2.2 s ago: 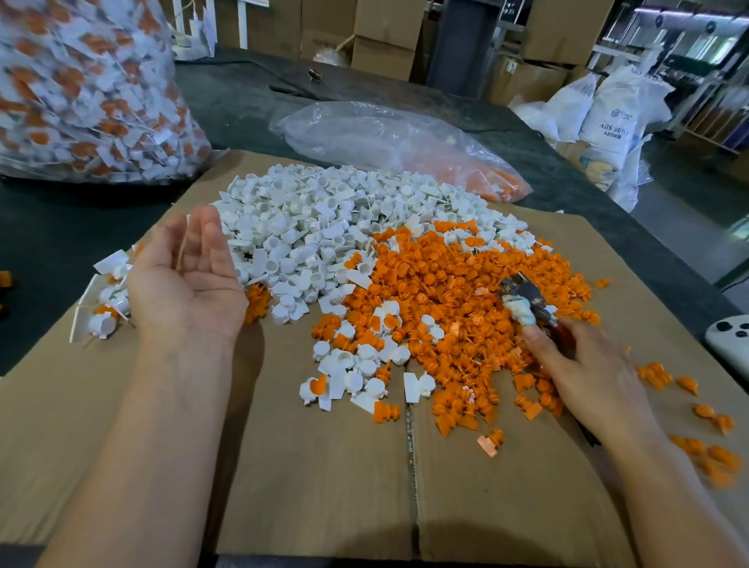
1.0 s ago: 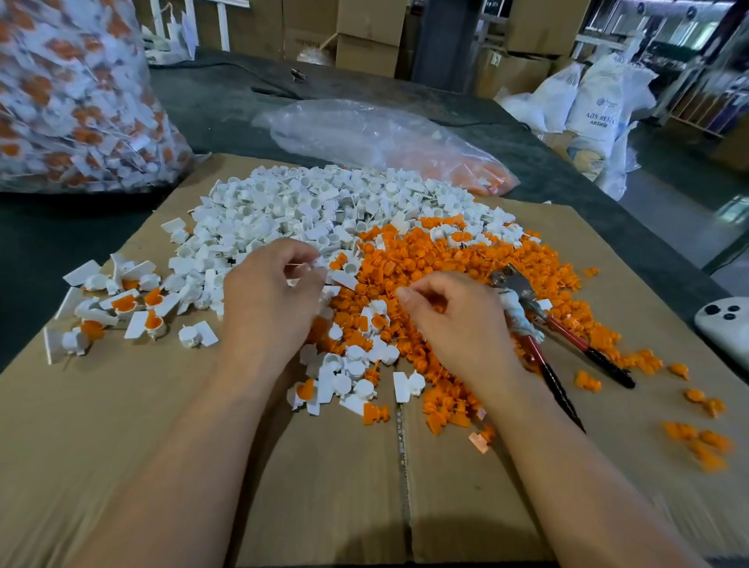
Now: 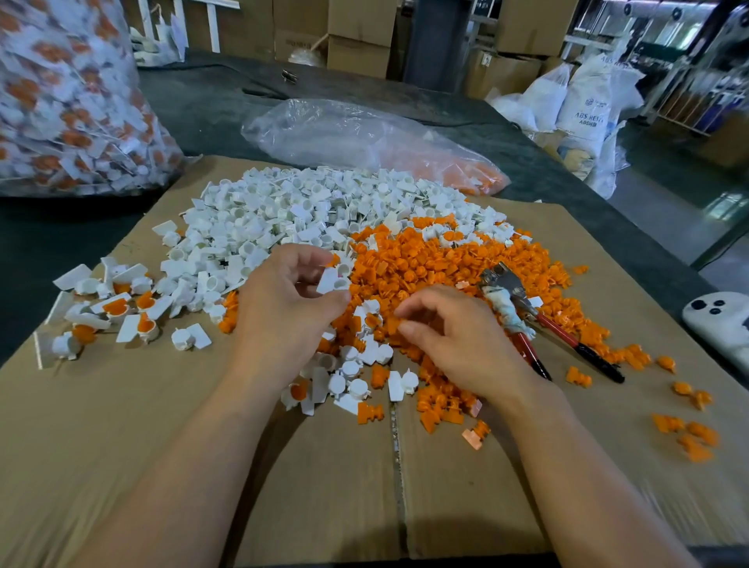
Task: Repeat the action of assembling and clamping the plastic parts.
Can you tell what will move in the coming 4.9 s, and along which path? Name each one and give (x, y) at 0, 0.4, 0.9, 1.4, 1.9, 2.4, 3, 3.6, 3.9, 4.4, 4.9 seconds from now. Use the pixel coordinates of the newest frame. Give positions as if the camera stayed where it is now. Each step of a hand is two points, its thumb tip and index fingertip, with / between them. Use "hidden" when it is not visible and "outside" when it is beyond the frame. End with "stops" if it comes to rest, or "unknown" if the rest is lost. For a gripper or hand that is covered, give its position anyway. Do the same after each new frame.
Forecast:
white plastic housing: (331, 280) (349, 284) (362, 301) (369, 305) (379, 299) (386, 296) (388, 297) (379, 293) (372, 292) (363, 298) (367, 310)
orange plastic insert: hidden (421, 283) (415, 290) (388, 307) (392, 301) (397, 297) (398, 298) (391, 296) (384, 298) (379, 304) (380, 307)
left hand: (350, 285)/(336, 251) (363, 295)/(364, 253) (385, 312)/(376, 282) (393, 326)/(377, 288) (377, 310)/(382, 292) (390, 309)/(401, 277) (395, 313)/(397, 282) (388, 307)/(398, 276) (383, 301)/(387, 274) (371, 314)/(371, 303) (374, 311)/(374, 303)
right hand: (392, 321)/(385, 316) (418, 288)/(408, 266) (408, 291)/(412, 294) (392, 304)/(397, 302) (395, 297)/(402, 295) (394, 292)/(403, 291) (392, 295)/(396, 302) (397, 300)/(390, 299) (387, 304)/(383, 304) (372, 317)/(372, 267) (381, 311)/(372, 278)

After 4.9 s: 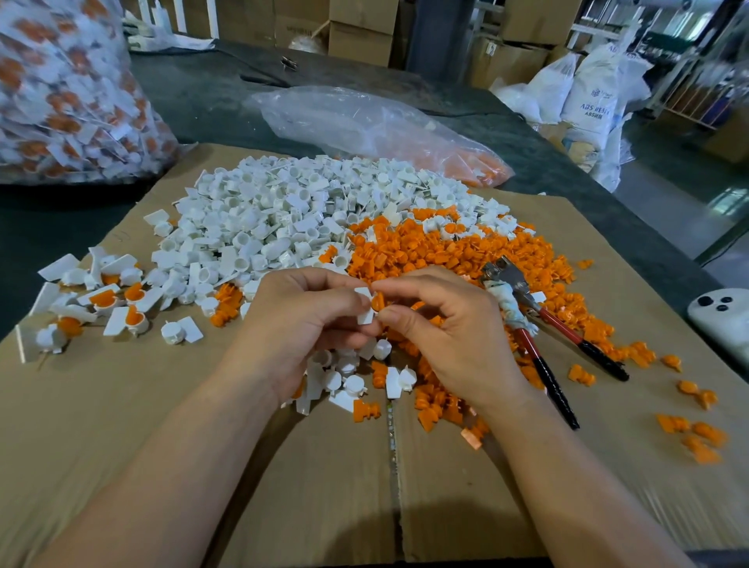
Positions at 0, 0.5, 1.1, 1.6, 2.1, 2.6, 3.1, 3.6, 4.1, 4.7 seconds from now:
right hand: (379, 306)/(370, 271) (372, 313)/(373, 264) (377, 311)/(371, 276) (373, 310)/(379, 265) (378, 310)/(376, 271) (376, 310)/(376, 272) (372, 315)/(384, 256) (378, 313)/(386, 260) (378, 311)/(379, 264) (520, 366)/(553, 300)

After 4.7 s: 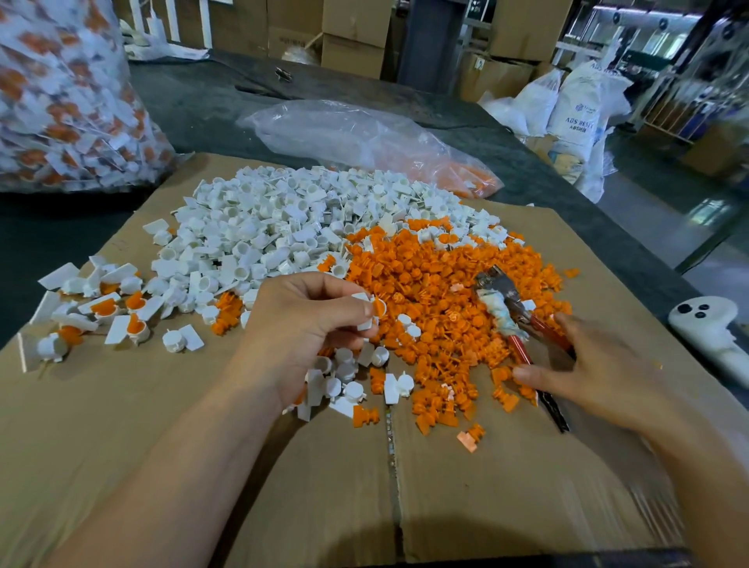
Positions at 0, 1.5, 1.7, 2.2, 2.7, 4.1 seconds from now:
red-handled pliers: (515, 320) (469, 306) (441, 310) (425, 314) (421, 319) (410, 325)
white plastic housing: (365, 308) (360, 279) (360, 273) (351, 268) (350, 272) (342, 277)
orange plastic insert: (379, 308) (372, 277) (373, 272) (366, 272) (363, 277) (356, 280)
left hand: (374, 311)/(376, 308) (369, 284)/(368, 273) (369, 282)/(366, 272) (363, 280)/(361, 269) (363, 286)/(366, 275) (358, 287)/(363, 280)
right hand: (513, 371)/(542, 307) (457, 334)/(465, 325) (434, 336)/(437, 284) (419, 340)/(423, 292) (414, 351)/(432, 332) (405, 359)/(430, 355)

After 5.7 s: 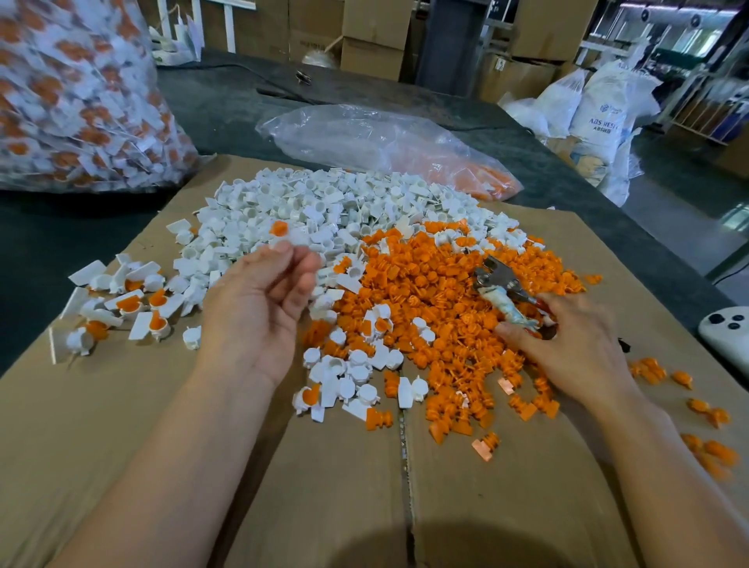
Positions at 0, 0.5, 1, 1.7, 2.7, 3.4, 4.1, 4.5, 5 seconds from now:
red-handled pliers: (522, 309) (524, 308) (524, 309) (525, 314) (538, 312) stops
white plastic housing: hidden hidden hidden (328, 296) (367, 274) (382, 299) (394, 301) stops
right hand: (499, 326)/(531, 284) (513, 316)/(534, 287) (519, 307)/(538, 286) (527, 297)/(540, 278) (422, 303)/(421, 293) (400, 299)/(402, 286) (409, 304)/(399, 303) (405, 305)/(405, 293) (407, 304)/(415, 287)

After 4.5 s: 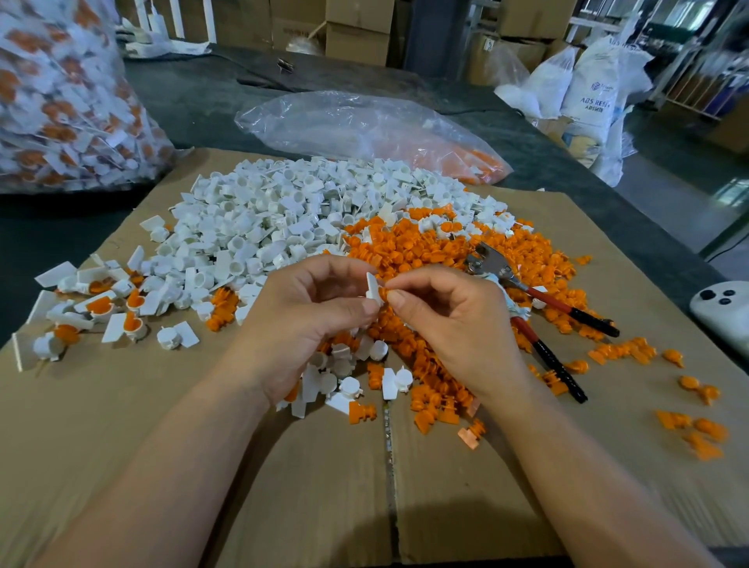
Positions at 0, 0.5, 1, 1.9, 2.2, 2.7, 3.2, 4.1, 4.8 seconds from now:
left hand: (381, 315)/(382, 280) (377, 314)/(387, 282) (390, 312)/(387, 276) (377, 314)/(388, 290) (378, 309)/(386, 289) (376, 304)/(391, 291) (378, 308)/(392, 293) (375, 295)/(378, 290) (381, 303)/(383, 296)
right hand: (383, 294)/(380, 281) (386, 294)/(392, 275) (382, 301)/(385, 273) (382, 304)/(380, 267) (381, 304)/(380, 271) (382, 302)/(381, 274) (380, 306)/(383, 283) (373, 306)/(384, 258) (375, 298)/(382, 268)

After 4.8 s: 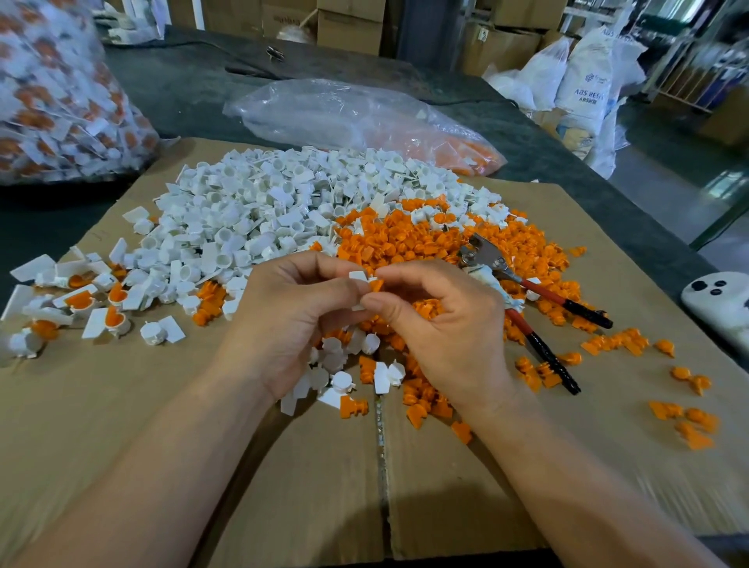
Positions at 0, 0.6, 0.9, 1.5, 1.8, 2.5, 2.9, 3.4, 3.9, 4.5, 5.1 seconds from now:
left hand: (373, 295)/(375, 288) (370, 299)/(377, 292) (372, 299)/(372, 290) (366, 296)/(367, 287) (369, 296)/(363, 286) (368, 296)/(360, 287) (367, 298)/(361, 288) (372, 290)/(373, 283) (371, 295)/(371, 287) (374, 295)/(370, 284) (355, 287)/(349, 276)
right hand: (367, 291)/(375, 260) (364, 303)/(369, 268) (365, 304)/(382, 247) (371, 302)/(379, 255) (371, 302)/(378, 263) (372, 298)/(372, 257) (372, 300)/(364, 273) (368, 303)/(381, 249) (369, 302)/(368, 268) (365, 304)/(378, 246) (419, 262)/(421, 236)

